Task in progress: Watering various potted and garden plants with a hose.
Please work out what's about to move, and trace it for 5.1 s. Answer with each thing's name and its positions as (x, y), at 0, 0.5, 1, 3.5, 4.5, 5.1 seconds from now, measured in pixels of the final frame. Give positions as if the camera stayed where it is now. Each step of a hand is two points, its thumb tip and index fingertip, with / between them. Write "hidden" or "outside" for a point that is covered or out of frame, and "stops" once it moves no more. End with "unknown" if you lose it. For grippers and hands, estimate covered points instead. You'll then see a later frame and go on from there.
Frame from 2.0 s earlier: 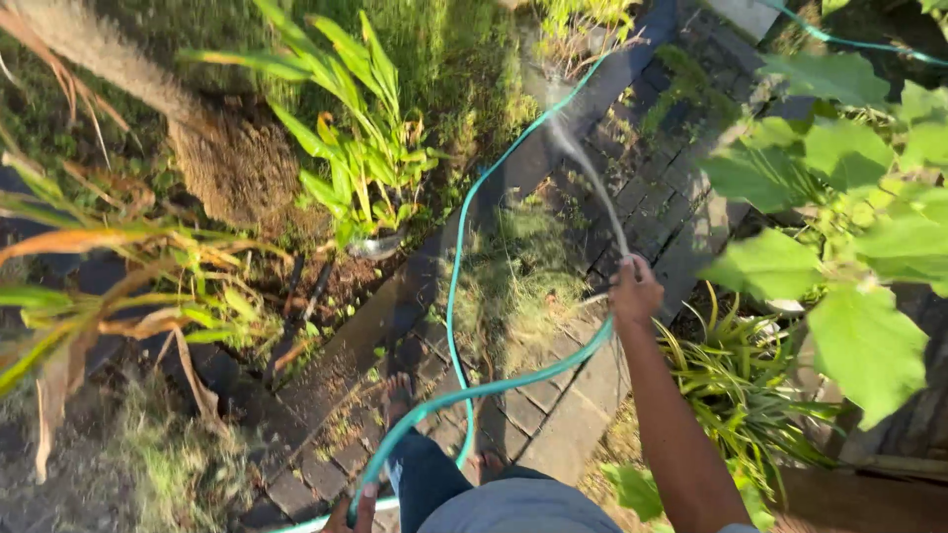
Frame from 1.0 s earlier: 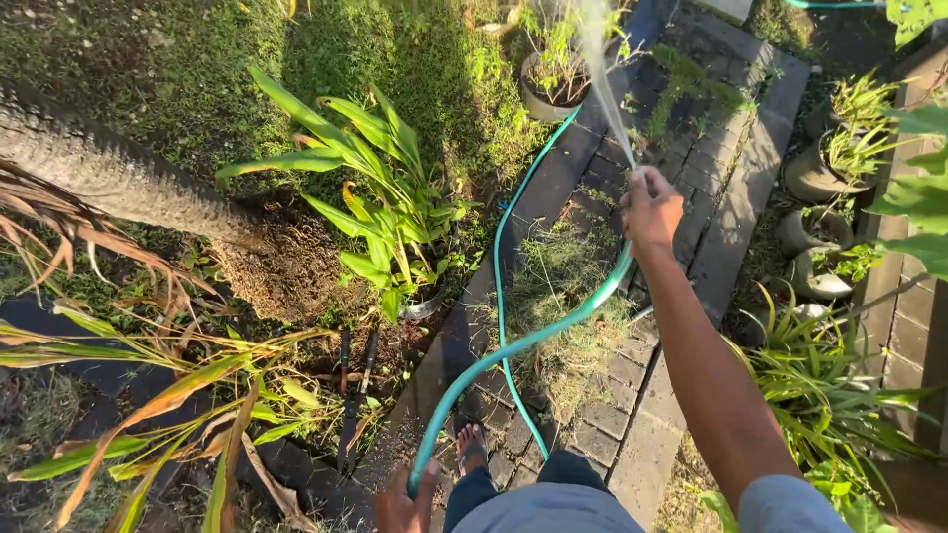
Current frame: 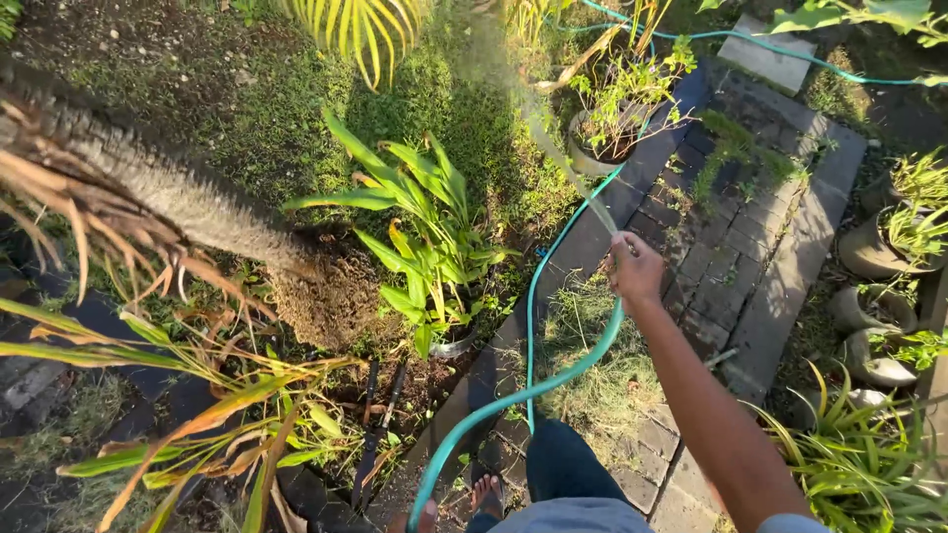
teal garden hose: (526, 394) (536, 310) (528, 272) (572, 412) outside outside
right hand: (615, 238)/(610, 240) (599, 170)/(592, 171) (575, 121)/(574, 122) (743, 405)/(733, 407) outside outside

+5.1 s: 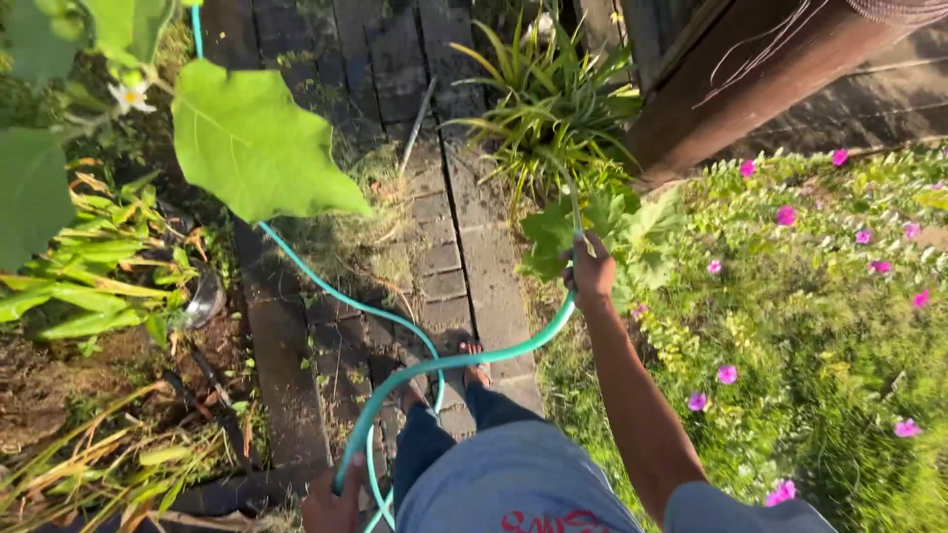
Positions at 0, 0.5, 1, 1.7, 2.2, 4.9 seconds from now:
teal garden hose: (452, 361) (464, 363) (459, 372) (449, 370) (448, 362) outside
right hand: (578, 233)/(576, 227) (601, 235)/(600, 226) (603, 247)/(602, 238) (591, 246)/(591, 235) (592, 239)/(592, 230) outside

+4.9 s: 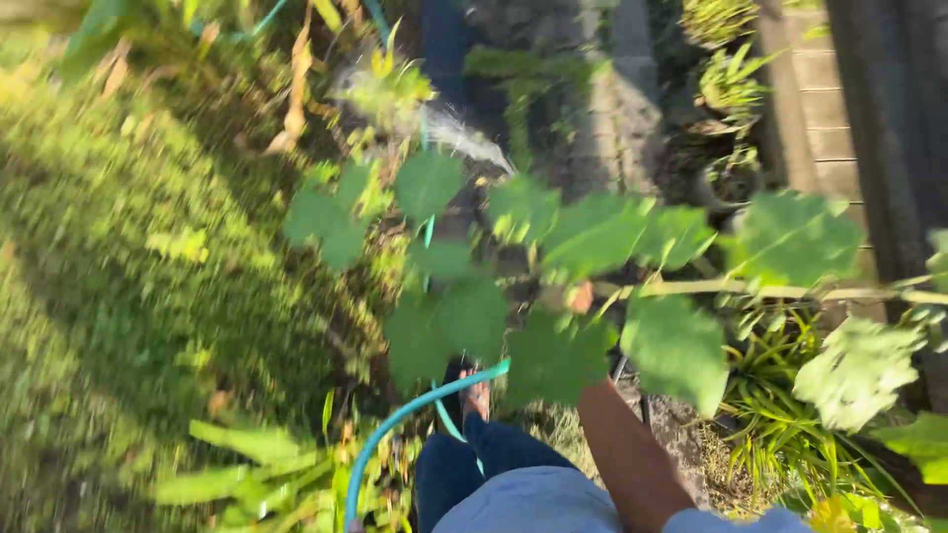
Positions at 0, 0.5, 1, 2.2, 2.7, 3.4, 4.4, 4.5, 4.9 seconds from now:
teal garden hose: (437, 394) (477, 279) (434, 166) outside outside outside (731, 21) (723, 19) (730, 42)
right hand: (553, 270)/(548, 265) (504, 158)/(501, 159) (461, 61)/(461, 65) outside outside (701, 64)/(703, 81) (784, 179)/(778, 191) (790, 183)/(783, 197) (798, 198)/(794, 199)

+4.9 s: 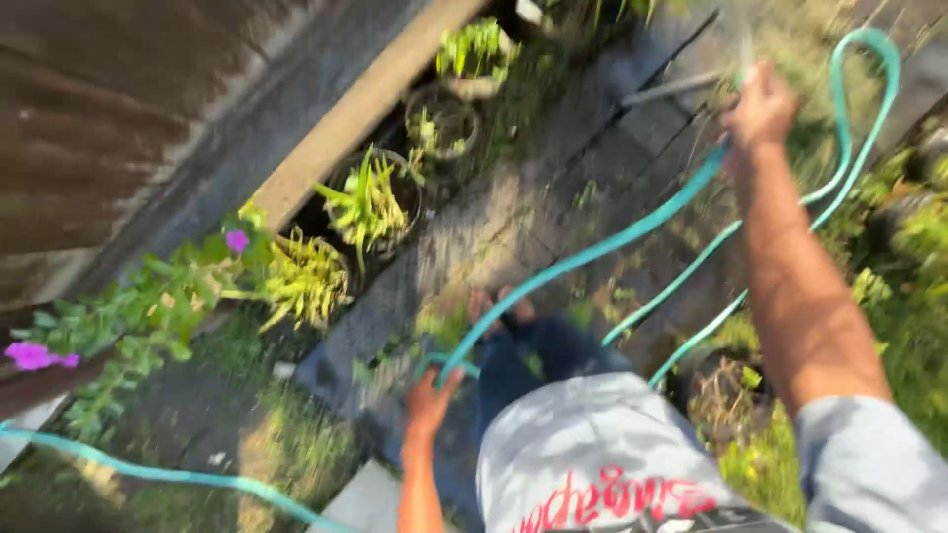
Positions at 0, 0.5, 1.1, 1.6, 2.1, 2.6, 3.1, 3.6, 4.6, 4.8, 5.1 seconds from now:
teal garden hose: (570, 264) (610, 227) (641, 213) (606, 252) (601, 253) (605, 253) (610, 251) (618, 246) stops
left hand: (461, 377)/(449, 377) (502, 336)/(490, 350) (541, 341)/(526, 363) (518, 360)/(508, 377) (523, 364)/(513, 386) (528, 366)/(522, 394) (536, 363)/(530, 391) (541, 360)/(528, 381) (541, 362)/(532, 388) stops
right hand: (756, 73)/(747, 76) (787, 14)/(779, 17) (782, 39)/(771, 44) (708, 83)/(699, 83) (695, 74)/(686, 76) (697, 68)/(692, 65) (704, 52)/(697, 48) (710, 38)/(708, 35) (707, 56)/(704, 53) (708, 57)/(708, 52) (717, 52)/(714, 47)

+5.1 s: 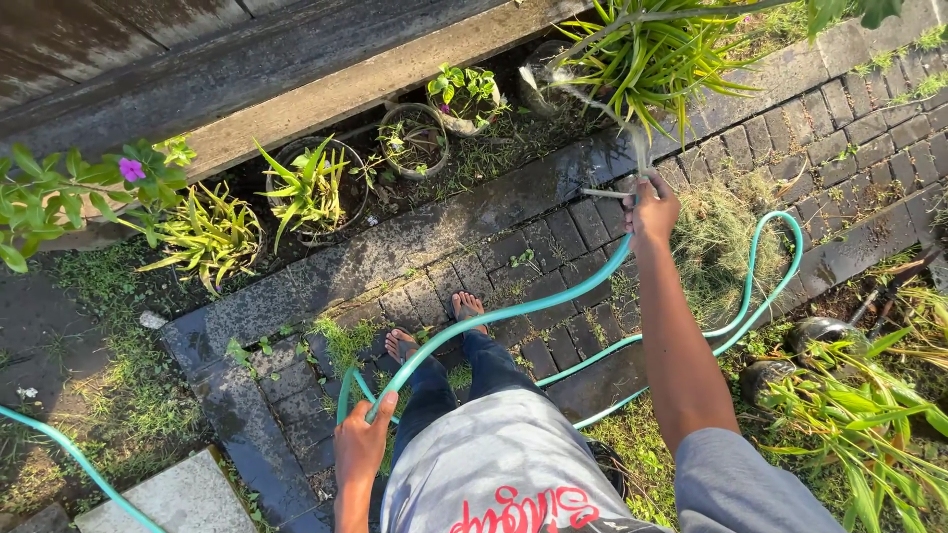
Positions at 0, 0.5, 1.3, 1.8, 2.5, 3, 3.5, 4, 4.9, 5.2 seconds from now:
teal garden hose: (504, 312) (495, 329) (470, 344) (471, 349) (478, 351) (477, 350) (474, 372) (462, 370) stops
left hand: (392, 394)/(378, 420) (387, 393)/(373, 425) (379, 403)/(368, 431) (382, 404)/(370, 434) (392, 408)/(377, 428) (397, 410)/(377, 425) (398, 414)/(377, 429) (389, 419)/(372, 440) stops
right hand: (641, 177)/(643, 172) (620, 191)/(613, 190) (562, 205)/(563, 199) (563, 210)/(564, 204) (571, 210)/(570, 205) (568, 209)/(568, 204) (530, 236)/(527, 229) (520, 233)/(520, 227) (513, 237)/(512, 230) (508, 233)/(508, 226)

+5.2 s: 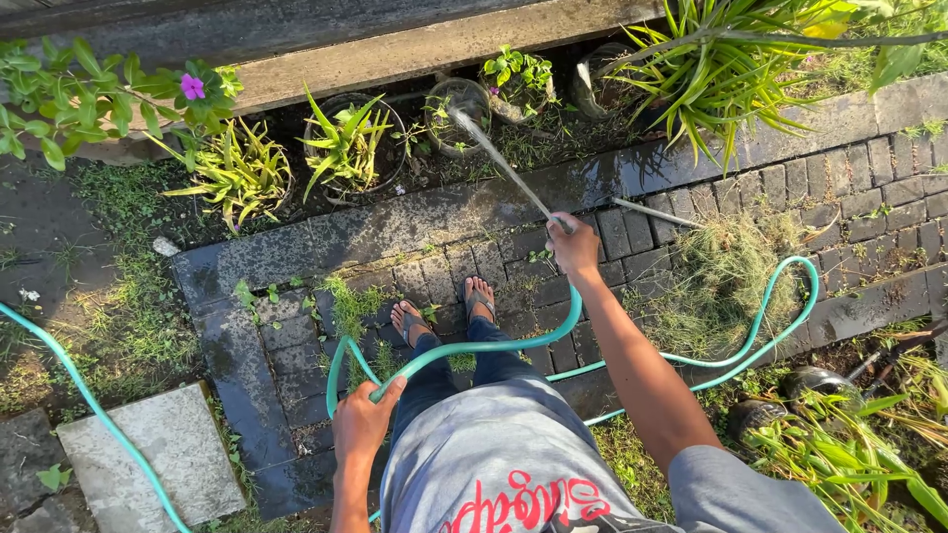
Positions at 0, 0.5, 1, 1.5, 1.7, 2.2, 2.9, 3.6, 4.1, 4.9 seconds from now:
teal garden hose: (481, 346) (481, 345) (488, 342) (504, 306) (486, 347) (463, 354) (445, 354) (447, 356) (449, 357) (453, 350)
left hand: (402, 380)/(382, 401) (402, 381)/(381, 403) (401, 379)/(378, 396) (404, 365)/(388, 384) (401, 364)/(384, 383) (402, 386)/(385, 406) (388, 396)/(374, 416) stops
right hand: (550, 223)/(551, 216) (548, 224)/(547, 218) (577, 224)/(577, 219) (666, 227)/(662, 225) (567, 231)/(562, 229) (482, 241)/(481, 232) (457, 242)/(457, 235) (464, 248)/(464, 238) (470, 246)/(468, 237) (471, 215)/(473, 204)

